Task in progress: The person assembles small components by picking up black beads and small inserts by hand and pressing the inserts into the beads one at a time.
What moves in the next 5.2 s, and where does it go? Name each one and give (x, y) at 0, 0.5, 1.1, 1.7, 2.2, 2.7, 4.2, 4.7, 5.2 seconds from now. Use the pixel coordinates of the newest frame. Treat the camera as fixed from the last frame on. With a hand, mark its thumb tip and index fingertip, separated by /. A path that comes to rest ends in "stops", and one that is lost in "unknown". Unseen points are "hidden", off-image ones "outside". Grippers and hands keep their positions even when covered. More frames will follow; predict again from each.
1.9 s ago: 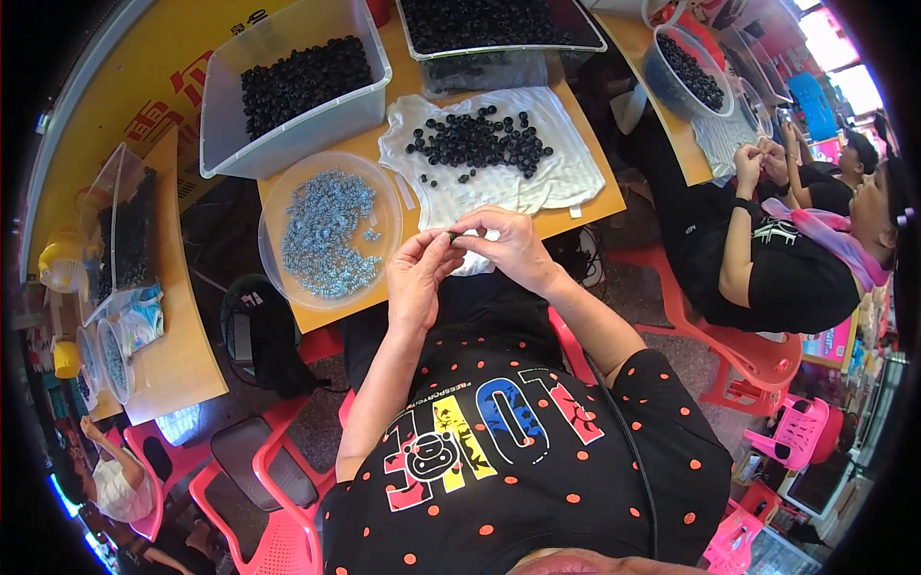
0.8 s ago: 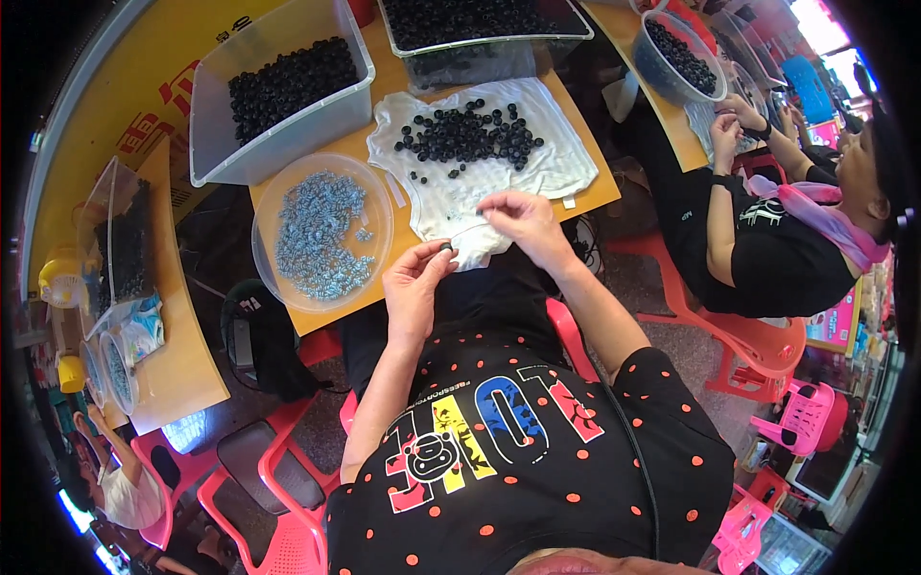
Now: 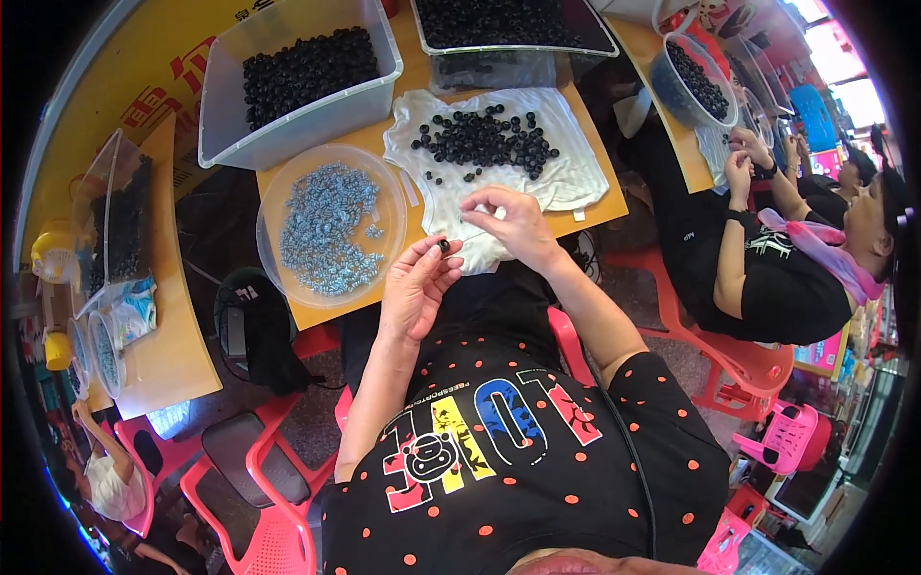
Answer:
black bead: (443, 246) (446, 242) (451, 245) (451, 246) (455, 248) (464, 261) hidden hidden hidden
black bead: hidden hidden hidden hidden hidden hidden (526, 184) (454, 265) (442, 260)
small black cap: hidden (495, 194) (493, 194) (475, 237) (462, 247) hidden hidden hidden hidden
left hand: (436, 249)/(443, 237) (437, 247)/(442, 235) (439, 248)/(446, 237) (439, 251)/(443, 240) (444, 254)/(447, 240) (454, 263)/(453, 239) (398, 134)/(401, 113) (447, 263)/(453, 257) (433, 261)/(439, 252)
right hand: (470, 219)/(468, 210) (463, 251)/(455, 238) (500, 200)/(493, 190) (486, 234)/(474, 227) (471, 254)/(465, 239) (472, 267)/(462, 246) (528, 193)/(531, 179) (491, 225)/(487, 214) (475, 229)/(479, 218)

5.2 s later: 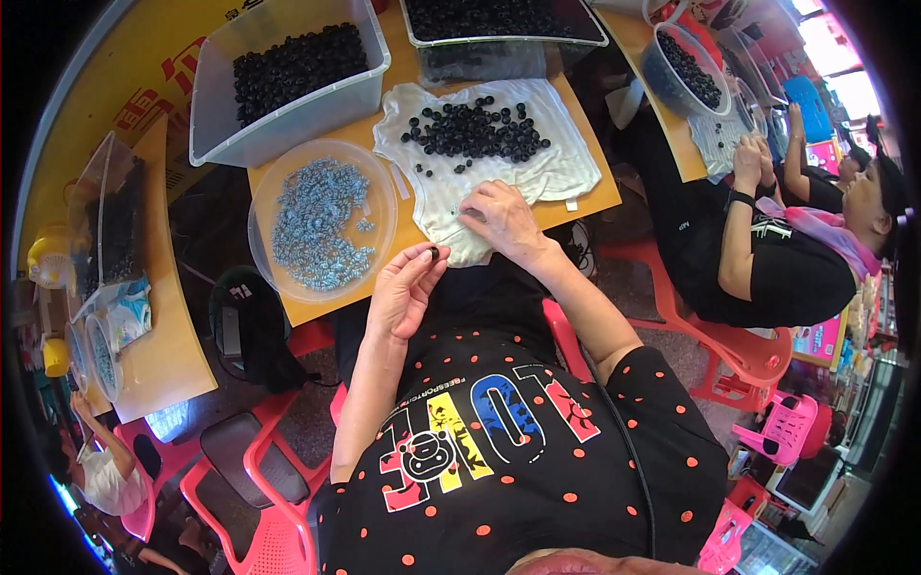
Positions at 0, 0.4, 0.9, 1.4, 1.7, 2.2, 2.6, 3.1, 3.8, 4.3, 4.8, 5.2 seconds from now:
black bead: (433, 253) (434, 243) (449, 260) (462, 268) (447, 263) (442, 228) (444, 235) (454, 249) (434, 220) hidden hidden hidden
black bead: hidden hidden hidden hidden hidden hidden hidden hidden hidden hidden (473, 188) (438, 238)
small black cap: hidden hidden hidden hidden hidden (466, 220) (454, 237) hidden hidden hidden hidden hidden
left hand: (424, 254)/(430, 245) (422, 249)/(429, 234) (440, 262)/(446, 249) (450, 267)/(460, 256) (436, 262)/(446, 252) (430, 231)/(434, 219) (431, 237)/(436, 227) (442, 248)/(443, 227) (421, 222)/(421, 197) (304, 65)/(291, 41) (457, 208)/(457, 196) (429, 242)/(432, 230)
right hand: (465, 222)/(470, 211) (459, 246)/(461, 237) (460, 264)/(467, 256) (477, 171)/(474, 164) (476, 171)/(471, 161) (471, 231)/(467, 214) (461, 245)/(458, 231) (466, 259)/(457, 240) (477, 223)/(463, 199) (495, 161)/(495, 147) (482, 197)/(479, 182) (471, 209)/(467, 200)

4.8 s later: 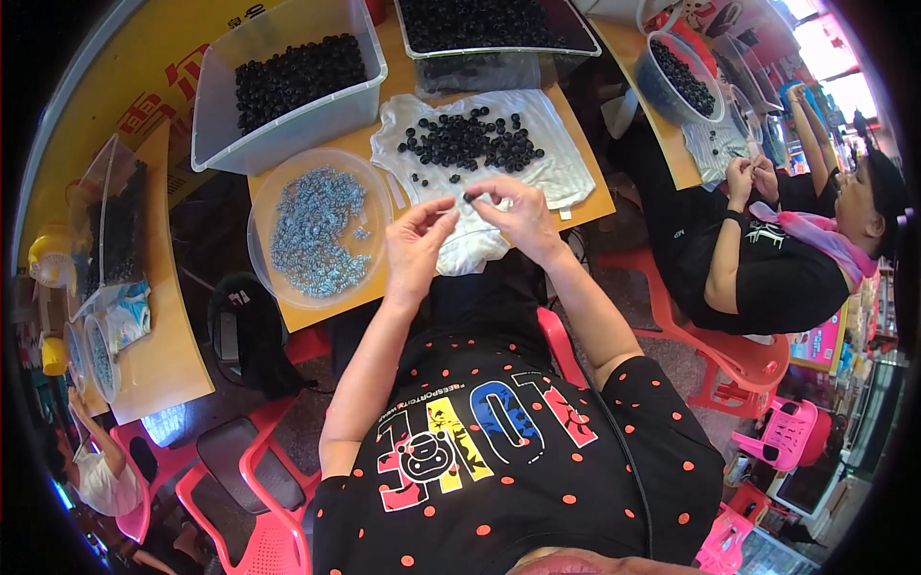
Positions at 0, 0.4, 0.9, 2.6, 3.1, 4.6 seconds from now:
black bead: (468, 197) (433, 246) (432, 248) (438, 260) (430, 240) (450, 254)
small black cap: hidden hidden hidden (454, 181) (451, 212) hidden
left hand: (452, 217)/(452, 205) (424, 250)/(428, 238) (424, 255)/(427, 238) (427, 264)/(433, 251) (420, 245)/(422, 234) (435, 250)/(435, 231)
right hand: (477, 206)/(474, 191) (465, 218)/(462, 209) (460, 235)/(457, 225) (463, 185)/(460, 177) (460, 216)/(454, 207) (460, 263)/(444, 236)

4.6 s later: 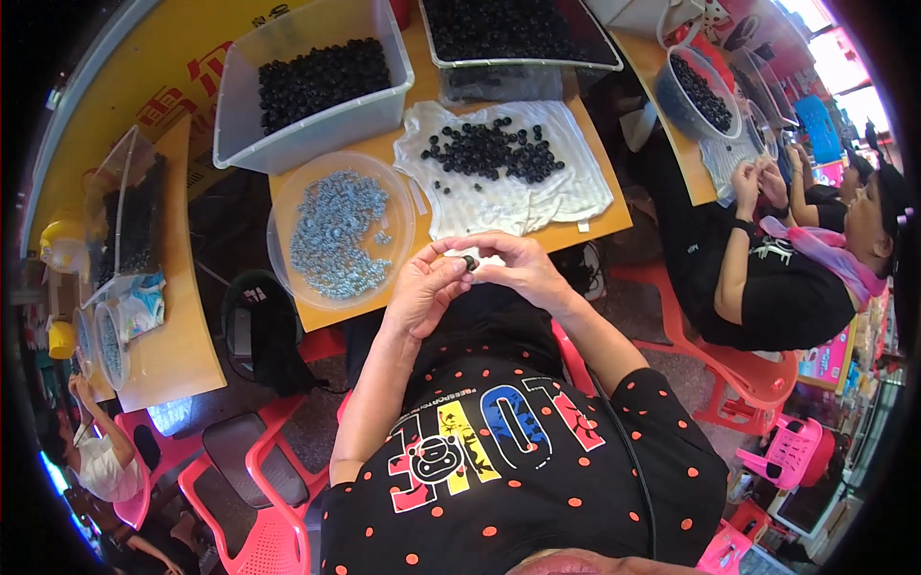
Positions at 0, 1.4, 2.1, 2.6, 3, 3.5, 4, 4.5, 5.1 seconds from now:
small blue insert: hidden hidden (420, 242) (477, 260) (474, 244) (473, 244) (461, 237) (476, 241) hidden
left hand: (454, 257)/(455, 239) (375, 238)/(374, 227) (407, 245)/(410, 233) (466, 266)/(468, 253) (466, 248)/(466, 238) (467, 246)/(465, 236) (454, 244)/(453, 233) (471, 246)/(472, 235) (455, 206)/(453, 198)
right hand: (479, 271)/(464, 244) (544, 243)/(534, 232) (528, 255)/(515, 244) (489, 267)/(477, 272) (486, 252)/(481, 245) (486, 246)/(482, 241) (500, 219)/(501, 211) (497, 249)/(490, 242) unknown

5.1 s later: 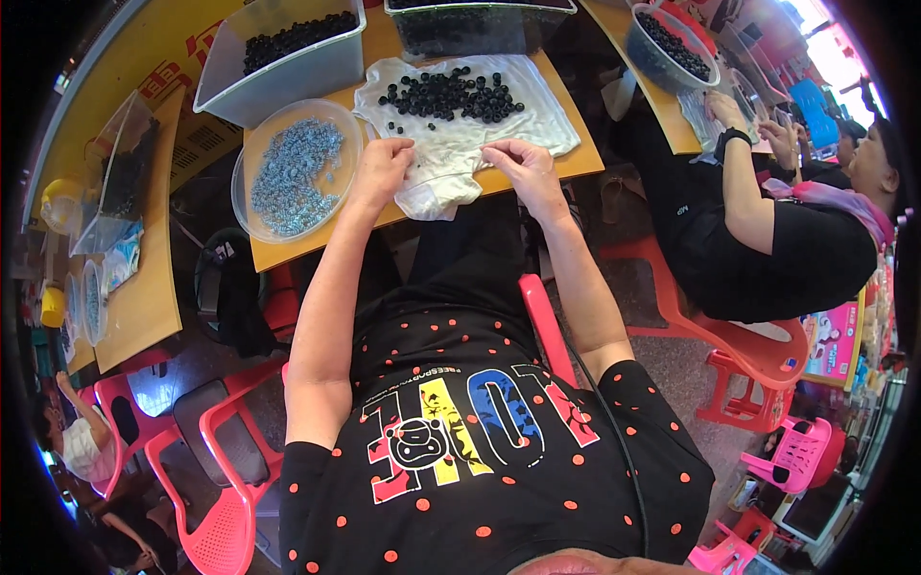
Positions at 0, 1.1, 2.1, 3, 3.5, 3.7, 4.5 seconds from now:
black bead: hidden (486, 122) (439, 189) (433, 198) (431, 199) (430, 203) (415, 200)
left hand: (412, 151)/(412, 147) (392, 158)/(401, 155) (430, 192)/(433, 181) (433, 205)/(431, 193) (430, 207)/(429, 196) (428, 209)/(426, 200) (412, 213)/(408, 200)

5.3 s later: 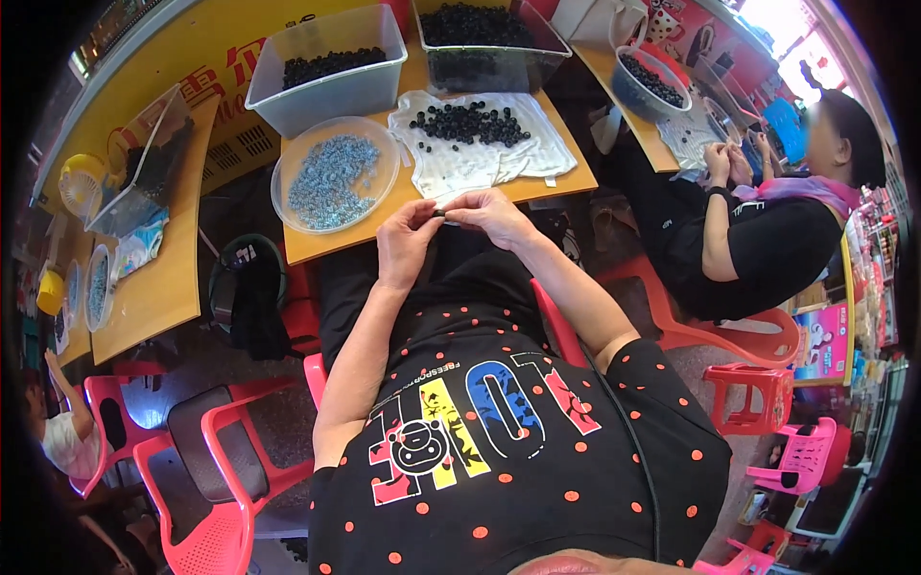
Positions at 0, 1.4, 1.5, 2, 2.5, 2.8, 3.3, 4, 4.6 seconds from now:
left hand: (440, 219)/(434, 204) (440, 227)/(436, 215) (432, 220)/(430, 211) (412, 211)/(417, 201) (418, 208)/(421, 198) (424, 210)/(426, 198) (426, 212)/(433, 203) (421, 212)/(429, 203) (416, 210)/(425, 206)
right hand: (449, 213)/(445, 210) (457, 217)/(453, 215) (473, 196)/(470, 193) (474, 173)/(470, 166) (454, 202)/(452, 196) (452, 213)/(451, 204) (451, 215)/(452, 208) (444, 212)/(446, 206) (484, 169)/(477, 163)

